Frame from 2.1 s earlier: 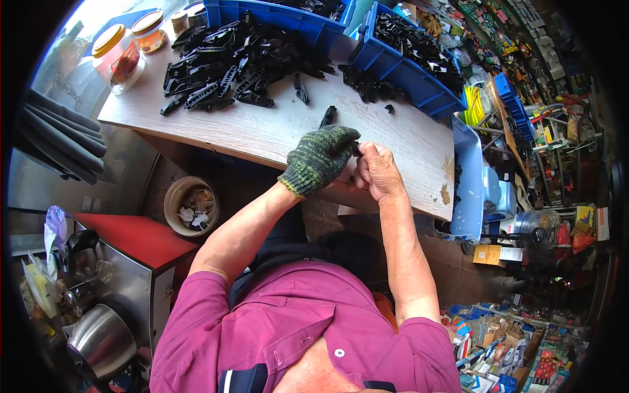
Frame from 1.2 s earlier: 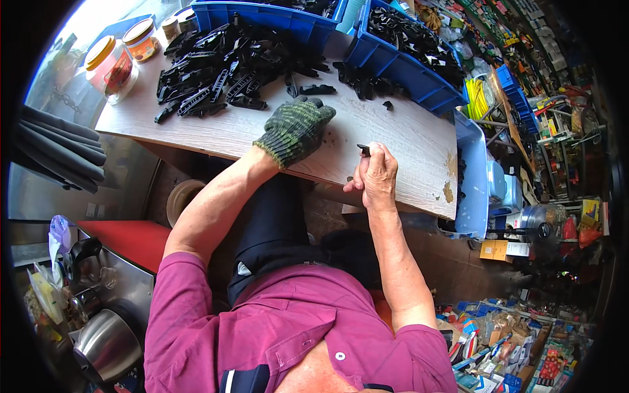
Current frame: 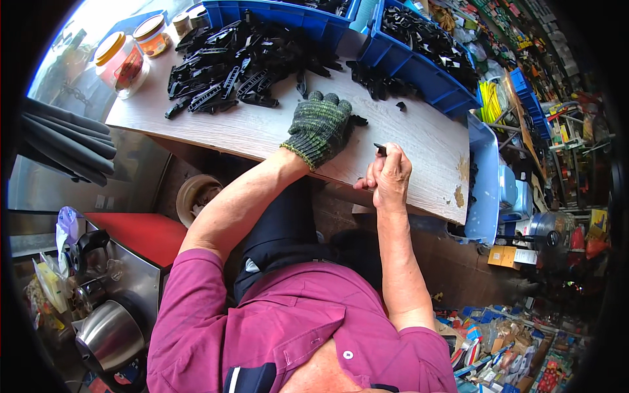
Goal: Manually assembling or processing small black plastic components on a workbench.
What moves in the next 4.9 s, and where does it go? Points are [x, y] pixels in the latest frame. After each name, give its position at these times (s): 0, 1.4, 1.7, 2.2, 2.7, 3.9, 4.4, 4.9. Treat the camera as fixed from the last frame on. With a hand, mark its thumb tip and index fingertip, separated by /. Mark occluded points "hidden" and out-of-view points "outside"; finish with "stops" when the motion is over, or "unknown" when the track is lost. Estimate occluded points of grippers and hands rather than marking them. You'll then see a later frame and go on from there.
small black plastic clip: [380, 149] [406, 157] [468, 162] hidden hidden hidden hidden hidden
long black plastic piece: [357, 121] [395, 155] [464, 156] hidden hidden hidden hidden hidden
small black plastic clip: [401, 106] [401, 106] [401, 106] [401, 106] [401, 107] [356, 146] [378, 144] hidden
long black plastic piece: [259, 99] [259, 99] [289, 118] [337, 131] [336, 131] [334, 135] [369, 152] hidden
left hand: [345, 123]/[340, 113] [315, 128]/[314, 109] [278, 120]/[278, 108] [323, 138]/[329, 124] [325, 137]/[329, 123] [342, 134]/[337, 116] [355, 159]/[356, 148] [368, 144]/[367, 128]
right hand: [390, 142]/[378, 155] [417, 146]/[405, 161] [475, 153]/[467, 158] [408, 103]/[413, 111] [396, 104]/[401, 109] [368, 136]/[361, 144] [392, 137]/[378, 148] [389, 139]/[380, 155]

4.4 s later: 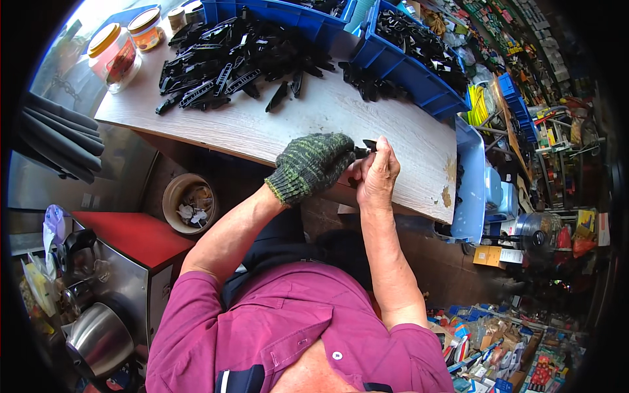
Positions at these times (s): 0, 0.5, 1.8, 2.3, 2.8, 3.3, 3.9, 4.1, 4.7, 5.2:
long black plastic piece: [277, 96] [277, 96] [331, 125] [331, 125] [331, 125] [330, 124] [329, 125] [330, 122] [317, 125] [327, 125]
small black plastic clip: hidden hidden hidden hidden [409, 106] [403, 117] [402, 112] [405, 111] hidden hidden
left hand: [346, 159]/[346, 148] [359, 145]/[358, 129] [317, 134]/[323, 119] [319, 132]/[323, 117] [319, 132]/[323, 118] [317, 132]/[323, 117] [316, 132]/[322, 116] [318, 128]/[322, 110] [342, 156]/[350, 142] [342, 139]/[340, 132]
right hand: [383, 138]/[369, 149] [379, 140]/[370, 155] [408, 104]/[420, 104] [393, 99]/[400, 102] [398, 102]/[406, 102] [403, 110]/[406, 114] [400, 112]/[404, 120] [403, 113]/[405, 121] [357, 143]/[350, 156] [351, 138]/[344, 140]

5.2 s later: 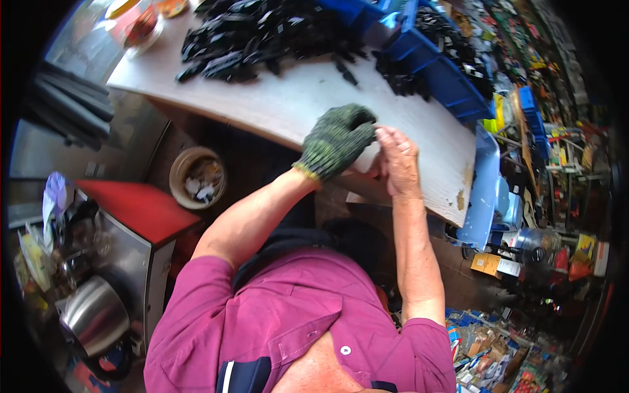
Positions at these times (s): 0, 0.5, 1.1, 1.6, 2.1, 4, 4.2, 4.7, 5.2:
long black plastic piece: [358, 113] [367, 115] [391, 142] hidden hidden hidden hidden hidden hidden
long black plastic piece: [345, 71] [345, 71] [345, 71] [345, 71] [370, 103] [372, 102] [373, 101] [372, 102] [361, 94]
small black plastic clip: hidden hidden hidden hidden hidden [425, 113] [425, 113] [408, 119] [384, 129]
left hand: [372, 129]/[370, 122] [364, 120]/[357, 115] [380, 138]/[380, 128] [393, 143]/[395, 127] [354, 98]/[366, 91] [364, 103]/[366, 96] [365, 102]/[367, 95] [366, 101]/[374, 87] [373, 135]/[379, 127]
right hand: [381, 130]/[372, 130] [413, 128]/[400, 145] [414, 132]/[396, 143] [411, 139]/[405, 149] [480, 154]/[473, 155] [410, 108]/[419, 105] [412, 108]/[421, 106] [410, 114]/[411, 119] [387, 129]/[382, 135]

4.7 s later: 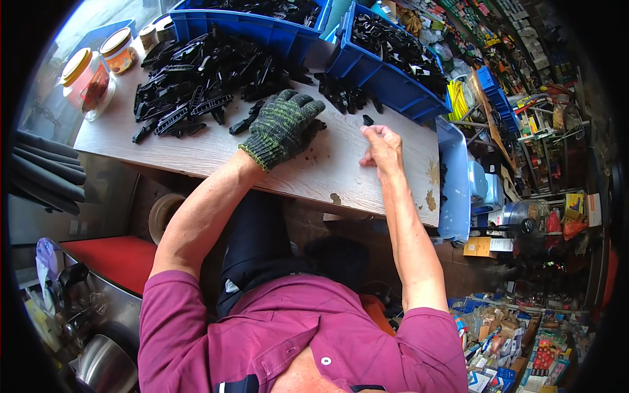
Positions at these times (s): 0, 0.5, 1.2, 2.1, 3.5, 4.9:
long black plastic piece: [319, 126] [307, 121] [327, 132] hidden hidden hidden
small black plastic clip: [361, 133] [336, 151] [359, 152] hidden hidden hidden
small black plastic clip: [368, 120] [368, 120] [368, 120] [368, 120] [368, 117] [355, 151]
long black plastic piece: [243, 125] [243, 125] [243, 125] [243, 125] [321, 142] [344, 164]
left hand: [314, 126]/[319, 110] [326, 159]/[331, 150] [310, 140]/[310, 130] [357, 159]/[356, 142] [319, 144]/[318, 128] [330, 168]/[331, 154]
right hand: [362, 128]/[365, 131] [338, 151]/[335, 156] [369, 145]/[358, 158] [372, 150]/[364, 162] [365, 118]/[374, 123] [369, 144]/[353, 154]

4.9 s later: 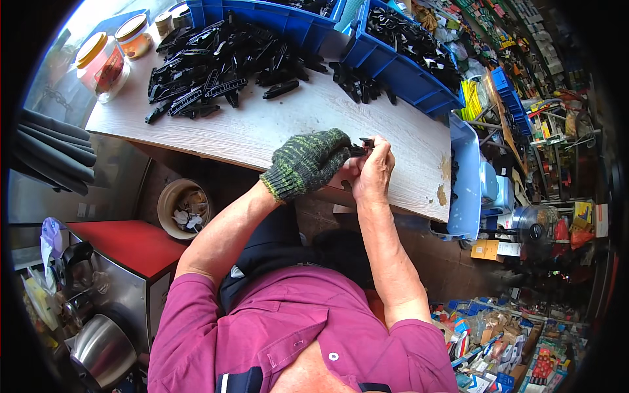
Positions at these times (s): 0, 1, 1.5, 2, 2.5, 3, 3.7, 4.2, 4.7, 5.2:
small black plastic clip: [368, 141] [417, 147] hidden hidden hidden hidden hidden hidden hidden hidden
long black plastic piece: [356, 150] [409, 141] hidden hidden hidden hidden hidden hidden hidden hidden
long black plastic piece: [281, 89] [292, 86] [305, 100] [325, 124] [329, 122] [318, 122] [327, 122] [358, 149] stops
small black plastic clip: [391, 97] [391, 97] [391, 97] [391, 95] [394, 97] [383, 111] [357, 143] [368, 140] [370, 140] [367, 148]
left hand: [342, 155]/[344, 142] [293, 98]/[289, 85] [296, 105]/[291, 97] [313, 128]/[308, 122] [323, 123]/[322, 107] [347, 146]/[356, 132] [326, 123]/[319, 108] [346, 149]/[347, 138] [352, 137]/[354, 128] [352, 140]/[346, 119]
right hand: [381, 134]/[365, 143] [427, 144]/[416, 153] [423, 131]/[420, 138] [390, 101]/[397, 107] [394, 101]/[394, 109] [360, 138]/[353, 148] [369, 134]/[360, 148] [380, 136]/[369, 148] [382, 138]/[372, 148] [385, 140]/[376, 151]

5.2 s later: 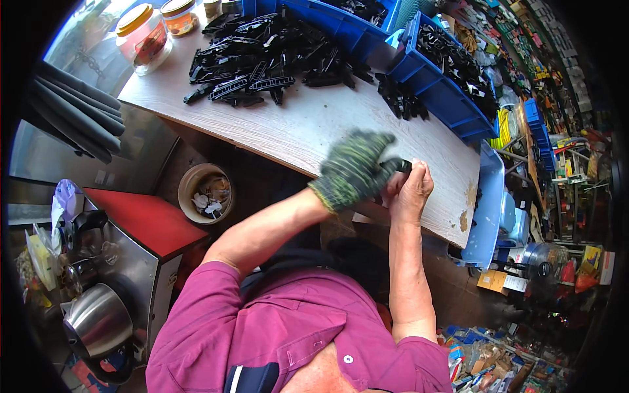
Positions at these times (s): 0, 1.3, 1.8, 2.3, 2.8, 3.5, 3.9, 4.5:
long black plastic piece: hidden [371, 131] [373, 141] [372, 137] [387, 139] [371, 134] [391, 161] [389, 158]
small black plastic clip: hidden hidden [426, 115] [426, 120] [381, 147] [396, 153] stops
left hand: [391, 154]/[388, 132] [358, 138]/[368, 125] [362, 141]/[364, 136] [372, 136]/[370, 119] [373, 152]/[377, 141] [358, 140]/[358, 124] [377, 160]/[379, 150] [385, 151]/[391, 138]
right hand: [422, 159]/[411, 169] [465, 156]/[458, 163] [430, 110]/[430, 122] [429, 117]/[426, 125] [388, 141]/[381, 150] [408, 147]/[397, 158] [415, 149]/[403, 158] [405, 154]/[398, 163]

